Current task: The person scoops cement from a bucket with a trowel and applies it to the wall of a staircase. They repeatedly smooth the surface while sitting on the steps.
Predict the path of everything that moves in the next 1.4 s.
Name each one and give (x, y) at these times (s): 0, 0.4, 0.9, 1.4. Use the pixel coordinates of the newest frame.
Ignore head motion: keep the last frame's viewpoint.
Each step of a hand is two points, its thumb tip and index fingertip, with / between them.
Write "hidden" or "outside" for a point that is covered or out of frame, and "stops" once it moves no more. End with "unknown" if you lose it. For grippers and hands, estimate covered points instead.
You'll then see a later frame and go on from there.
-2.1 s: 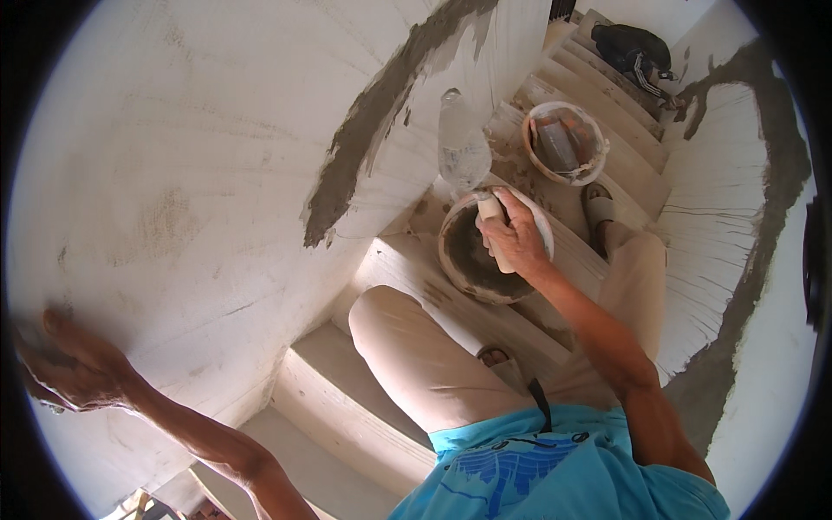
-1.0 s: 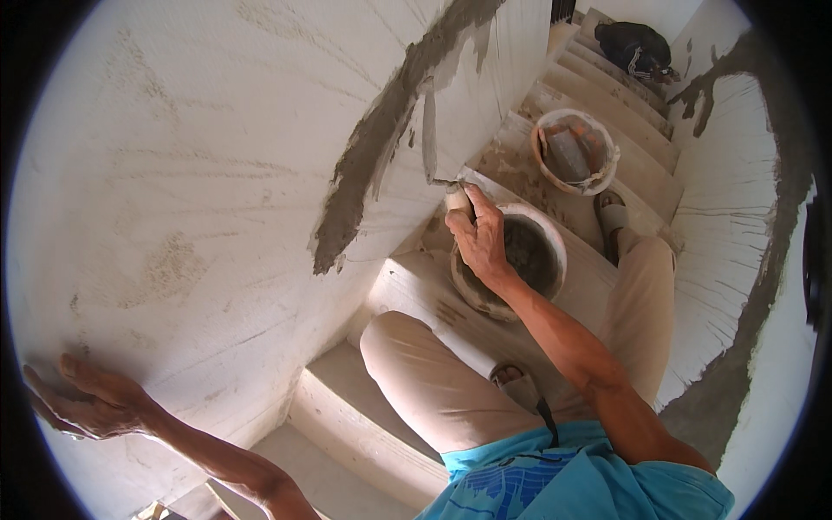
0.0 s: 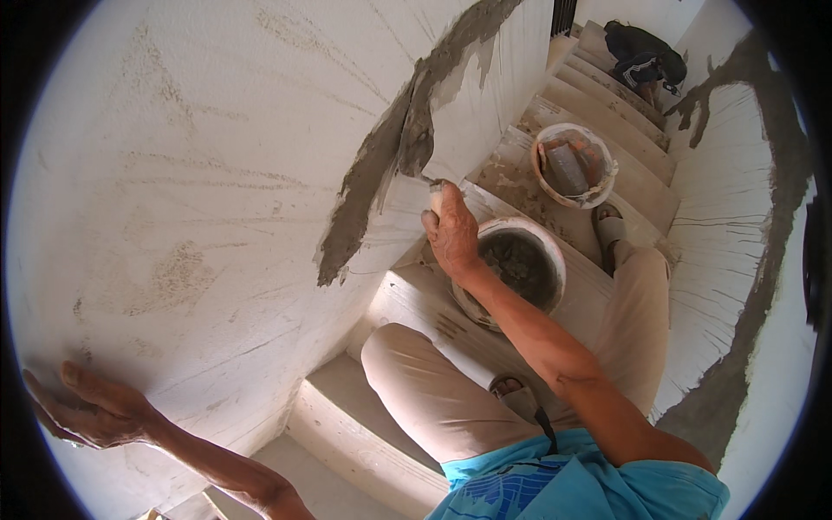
steel trowel with wooden handle: (415, 155) (430, 150) (412, 159) (428, 129)
right hand: (434, 214)/(440, 188) (447, 208)/(455, 184) (431, 216)/(439, 189) (442, 185)/(452, 163)

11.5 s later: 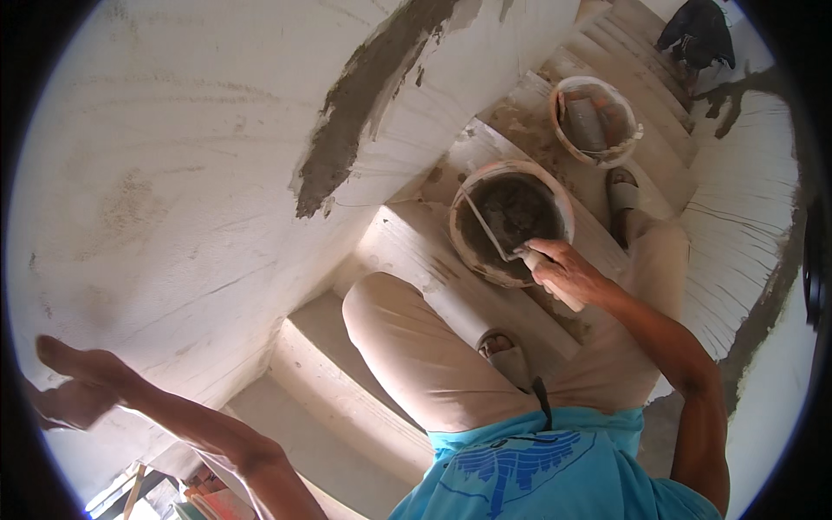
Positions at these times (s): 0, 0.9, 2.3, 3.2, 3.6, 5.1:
steel trowel with wooden handle: (495, 243) (520, 243) (515, 222) (522, 223) (516, 220) (485, 145)
right hand: (537, 274)/(525, 255) (562, 264)/(555, 249) (540, 237)/(537, 238) (549, 231)/(552, 229) (544, 230)/(546, 225) (511, 207)/(512, 190)

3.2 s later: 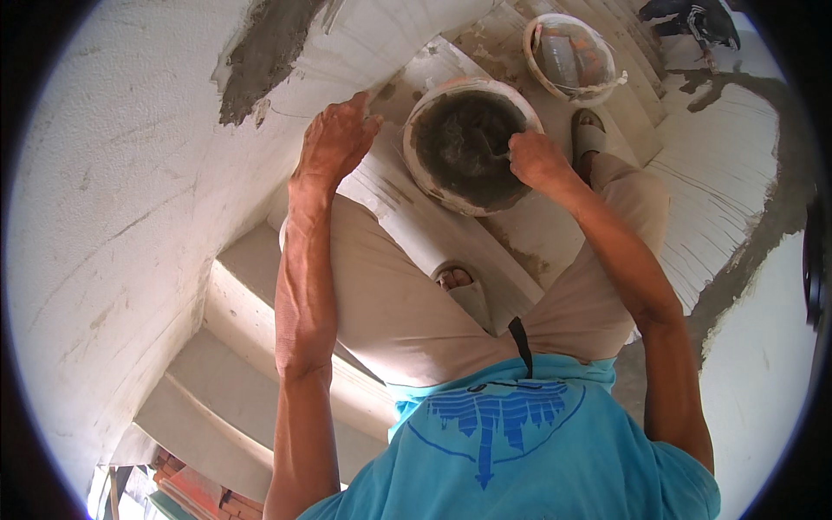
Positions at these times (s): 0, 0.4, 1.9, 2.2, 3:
steel trowel with wooden handle: (486, 147) (478, 144) (465, 49) (429, 12) (377, 55)
right hand: (517, 158)/(520, 156) (509, 158)/(510, 153) (490, 120)/(491, 102) (450, 75)/(454, 60) (397, 110)/(413, 89)

